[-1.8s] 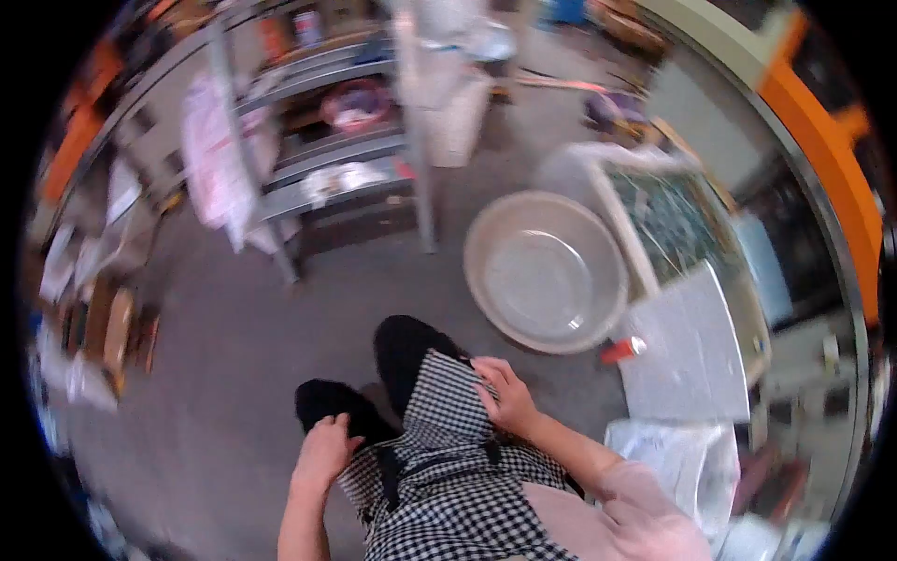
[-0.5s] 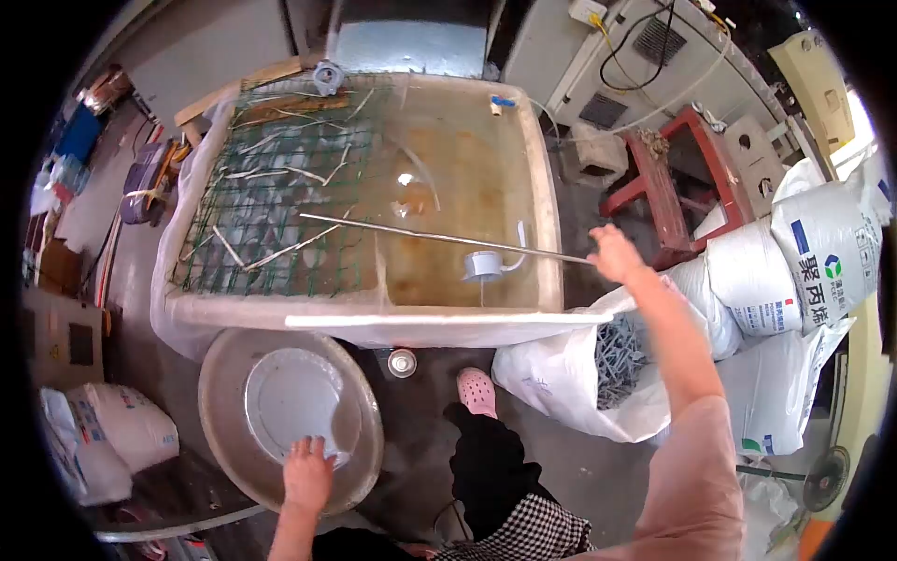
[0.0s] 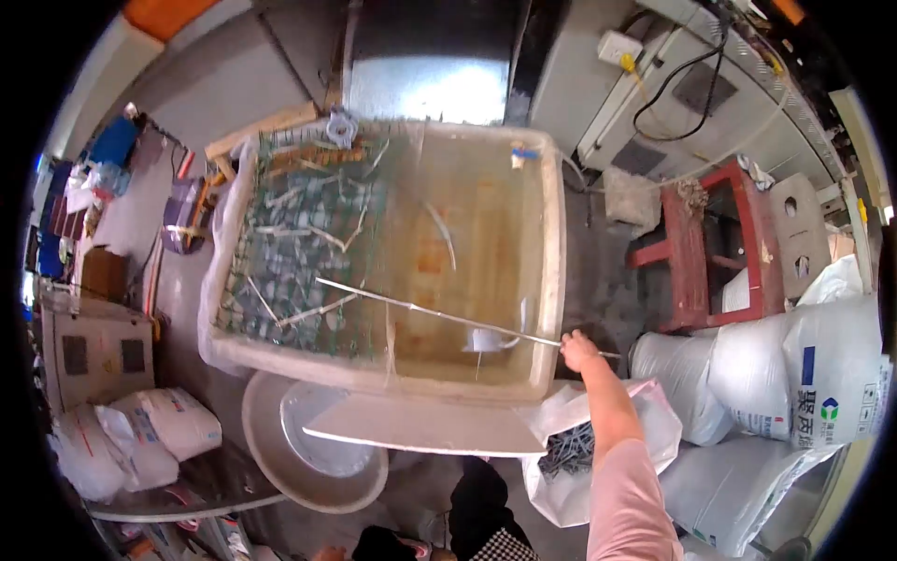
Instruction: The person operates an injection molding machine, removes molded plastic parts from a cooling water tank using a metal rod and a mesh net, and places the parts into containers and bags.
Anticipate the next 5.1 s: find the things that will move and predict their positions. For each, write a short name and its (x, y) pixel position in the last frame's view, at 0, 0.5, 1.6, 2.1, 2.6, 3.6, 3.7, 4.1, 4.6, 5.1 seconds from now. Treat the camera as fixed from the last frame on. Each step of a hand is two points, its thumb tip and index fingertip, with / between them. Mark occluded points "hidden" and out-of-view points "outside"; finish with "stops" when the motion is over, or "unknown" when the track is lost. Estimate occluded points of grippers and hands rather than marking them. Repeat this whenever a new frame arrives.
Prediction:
long metal rod: (460, 320) (672, 163) hidden hidden (49, 364) (91, 370) (76, 378) (133, 449) (194, 441) (357, 299)
left hand: (349, 560)/(342, 554) outside unknown
right hand: (563, 351)/(566, 343) (744, 497)/(738, 491) unknown

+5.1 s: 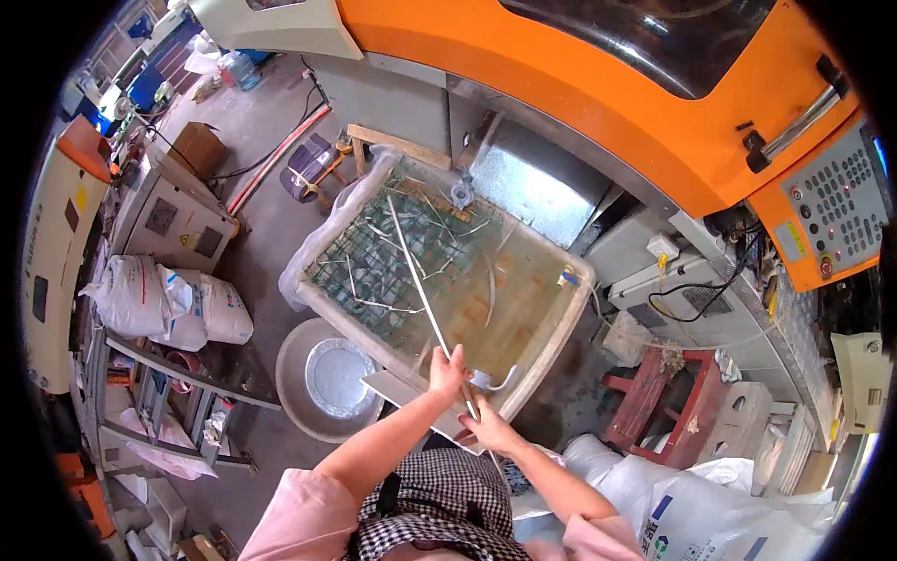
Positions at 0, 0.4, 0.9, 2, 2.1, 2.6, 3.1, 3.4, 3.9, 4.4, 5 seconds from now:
long metal rod: (440, 337) (489, 326) (479, 300) (487, 272) (491, 267) (503, 241) (470, 254) (459, 241) (459, 236) (474, 252) (485, 255)
misshapen gray plastic piece: (461, 192) (461, 192) (461, 192) (460, 155) (459, 152) (472, 151) (472, 148) (473, 146) (475, 143) (482, 133) (470, 205)
left hand: (460, 346)/(455, 351) (427, 386)/(418, 378) (395, 433)/(390, 428) (392, 432)/(395, 435) (395, 432)/(397, 435) (401, 431)/(403, 434) (400, 424)/(403, 428) (393, 424)/(396, 428) (387, 421)/(392, 425) (386, 417)/(392, 422) (386, 407)/(392, 409)
right hand: (463, 414)/(471, 389) (498, 367)/(504, 359) (485, 330)/(490, 327) (490, 321)/(494, 333) (492, 311)/(495, 323) (509, 282)/(512, 293) (471, 279)/(466, 294) (458, 263)/(448, 277) (456, 258)/(452, 271) (469, 286)/(466, 296) (508, 358)/(505, 369)

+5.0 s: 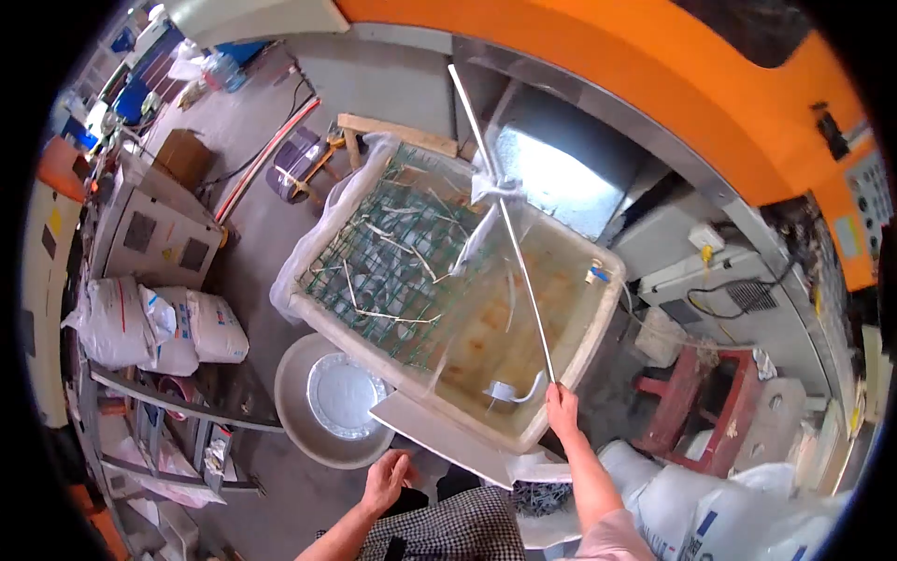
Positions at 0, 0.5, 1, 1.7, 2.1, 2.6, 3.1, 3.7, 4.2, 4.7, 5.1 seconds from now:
long metal rod: (519, 255) (606, 503) outside outside hidden outside outside outside outside outside outside
misshapen gray plastic piece: (491, 192) outside outside outside hidden hidden hidden hidden hidden hidden hidden
left hand: (405, 460)/(413, 460) (388, 538)/(392, 536) outside outside outside outside outside outside outside outside outside
right hand: (554, 385)/(550, 397) outside outside outside unknown

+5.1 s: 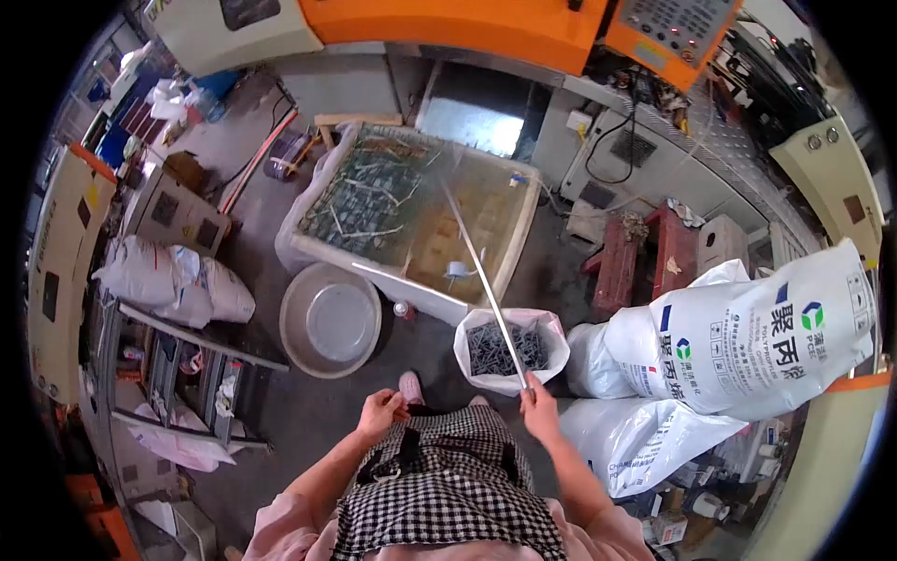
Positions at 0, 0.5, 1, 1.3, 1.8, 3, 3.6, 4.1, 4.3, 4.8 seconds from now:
long metal rod: (488, 288) (490, 322) (466, 290) (436, 256) (480, 250) (442, 239) (482, 228) (473, 216) (489, 214) (457, 216)
gray molded part with curved stem: (457, 268) (457, 268) (452, 257) (449, 248) (436, 237) hidden hidden hidden hidden hidden
left hand: (400, 392)/(404, 404) (323, 376)/(325, 383) (306, 347)/(308, 355) (319, 341)/(320, 349) (338, 335)/(338, 342) (343, 339)/(345, 345) (340, 334)/(341, 341) (329, 352)/(330, 358) (340, 351)/(340, 356) (342, 345)/(343, 350)
right hand: (523, 392)/(528, 373) (539, 367)/(540, 354) (495, 329)/(497, 323) (472, 289)/(473, 285) (528, 289)/(526, 280) (480, 271)/(480, 266) (543, 287)/(541, 272) (515, 269)/(516, 261) (521, 256)/(523, 250) (493, 239)/(495, 237)

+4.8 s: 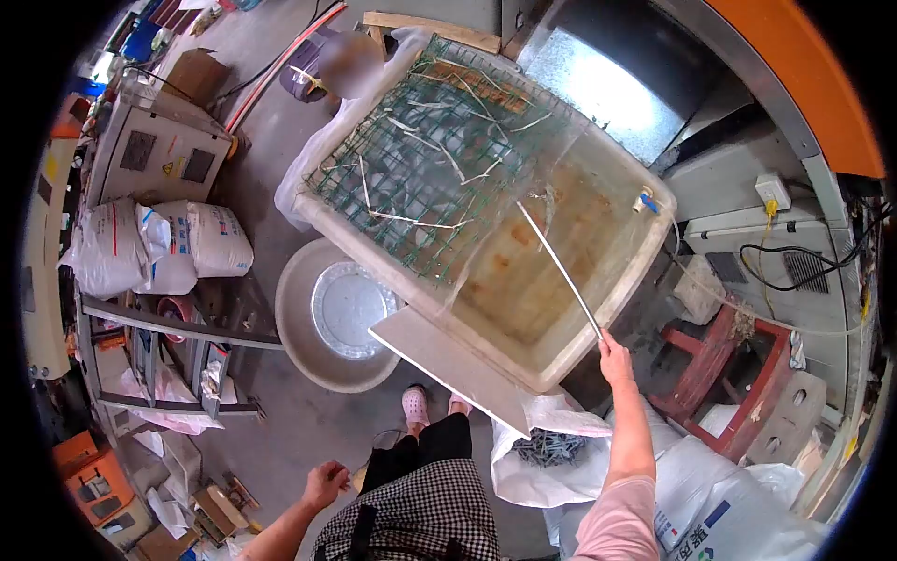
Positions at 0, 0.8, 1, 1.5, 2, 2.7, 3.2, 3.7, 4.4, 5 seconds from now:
long metal rod: (561, 269) (554, 257) (540, 248) (543, 250) (519, 308) (566, 331) (532, 262) (489, 276) (477, 263) (477, 263)
left hand: (344, 472)/(345, 475) (355, 467)/(355, 469) (357, 467)/(358, 470) (354, 474)/(357, 476) (360, 481)/(360, 482) (349, 485)/(349, 487) (341, 485)/(342, 486) (305, 530)/(311, 531) (238, 492)/(245, 494) (156, 427)/(159, 427)
right hand: (602, 341)/(605, 331) (593, 343)/(595, 334) (572, 315)/(575, 306) (568, 311)/(571, 303) (575, 389)/(577, 377) (643, 436)/(646, 424) (612, 388)/(616, 376) (562, 384)/(569, 363) (276, 445)/(280, 430) (288, 425)/(297, 422)

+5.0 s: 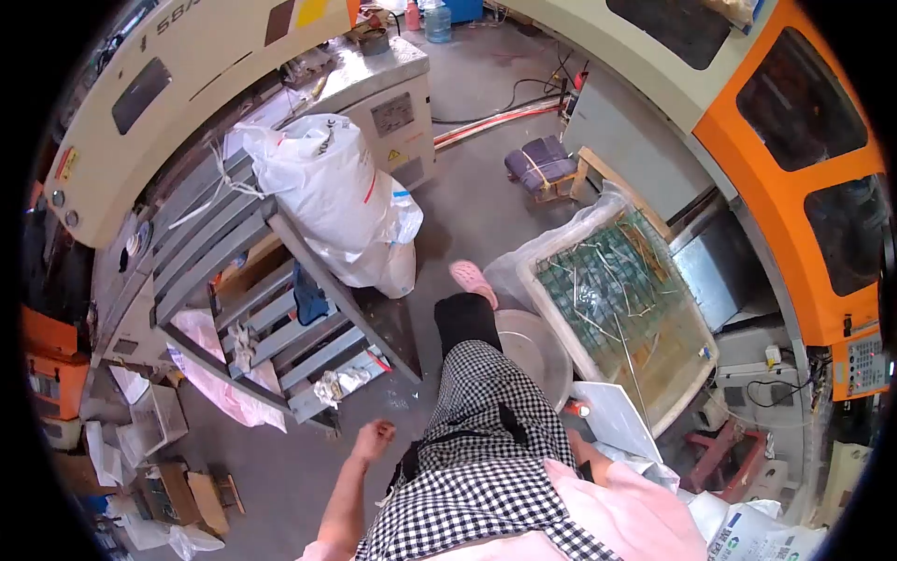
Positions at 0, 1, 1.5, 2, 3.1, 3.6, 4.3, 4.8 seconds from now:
left hand: (388, 428)/(389, 428) (461, 147)/(455, 150) (467, 130)/(461, 136) (486, 112)/(476, 119) (483, 98)/(480, 104) (485, 93)/(483, 100) (490, 93)/(485, 99) (521, 120)/(518, 124)
right hand: (554, 440)/(555, 439) (514, 177)/(526, 187) (512, 143)/(520, 152) (535, 113)/(535, 119) (483, 93)/(483, 101) (484, 92)/(486, 102) (517, 120)/(516, 127) (526, 146)/(524, 153)

